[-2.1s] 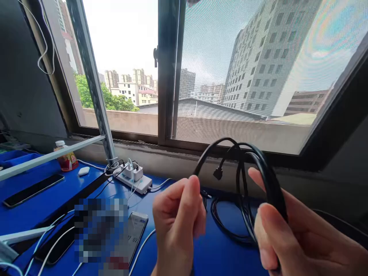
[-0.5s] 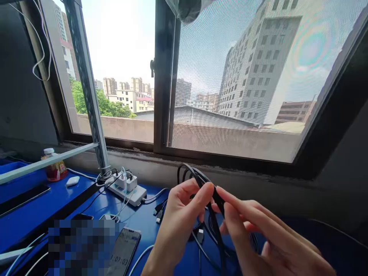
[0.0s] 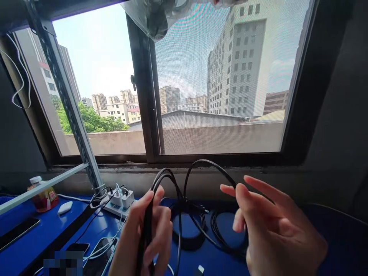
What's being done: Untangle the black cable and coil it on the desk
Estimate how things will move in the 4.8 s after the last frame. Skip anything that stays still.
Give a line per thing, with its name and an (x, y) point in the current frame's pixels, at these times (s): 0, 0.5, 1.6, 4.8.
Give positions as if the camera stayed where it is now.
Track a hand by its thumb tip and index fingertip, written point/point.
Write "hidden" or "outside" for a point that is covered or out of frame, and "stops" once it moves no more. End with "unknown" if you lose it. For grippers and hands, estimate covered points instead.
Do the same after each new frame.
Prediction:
thick black HDMI cable: (187, 201) (215, 202) (201, 193) (194, 201)
left hand: (158, 189)/(163, 218) (170, 191)/(178, 200) (127, 181)/(143, 192) (125, 184)/(136, 173)
right hand: (237, 181)/(237, 180) (310, 189)/(301, 196) (276, 189)/(279, 184) (231, 186)/(219, 193)

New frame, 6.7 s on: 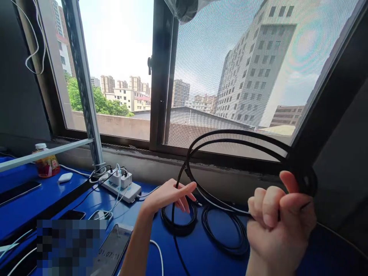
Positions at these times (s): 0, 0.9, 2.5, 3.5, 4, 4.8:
thick black HDMI cable: (236, 169) (213, 189) (279, 230) (220, 204) (248, 199) (235, 176)
left hand: (199, 184)/(197, 206) (185, 159)/(188, 158) (259, 239)/(267, 224) (198, 173)/(201, 168) (218, 186)/(212, 192) (204, 166)/(206, 159)
right hand: (292, 184)/(276, 172) (212, 166)/(215, 162) unknown

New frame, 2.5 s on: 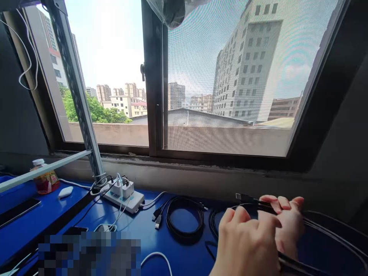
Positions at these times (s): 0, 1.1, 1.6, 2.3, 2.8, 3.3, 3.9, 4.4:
thick black HDMI cable: (293, 234) (227, 211) (256, 201) (240, 179) (227, 187) (200, 188) (197, 190) (196, 196)
left hand: (273, 245)/(279, 227) (201, 178)/(204, 172) (223, 190)/(217, 196) (206, 171)/(207, 162) (196, 180)/(202, 164) unknown

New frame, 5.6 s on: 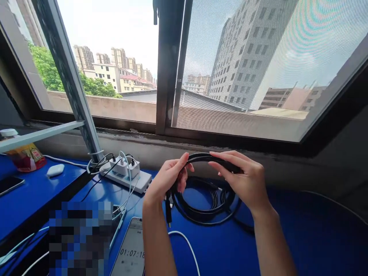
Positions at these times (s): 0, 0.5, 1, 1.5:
thick black HDMI cable: (204, 188) (196, 190) (198, 192) (195, 194)
left hand: (193, 152)/(192, 174) (181, 183)/(183, 181) unknown
right hand: (211, 159)/(208, 154) (205, 176)/(199, 169) (209, 179)/(204, 173) (202, 178)/(201, 175)

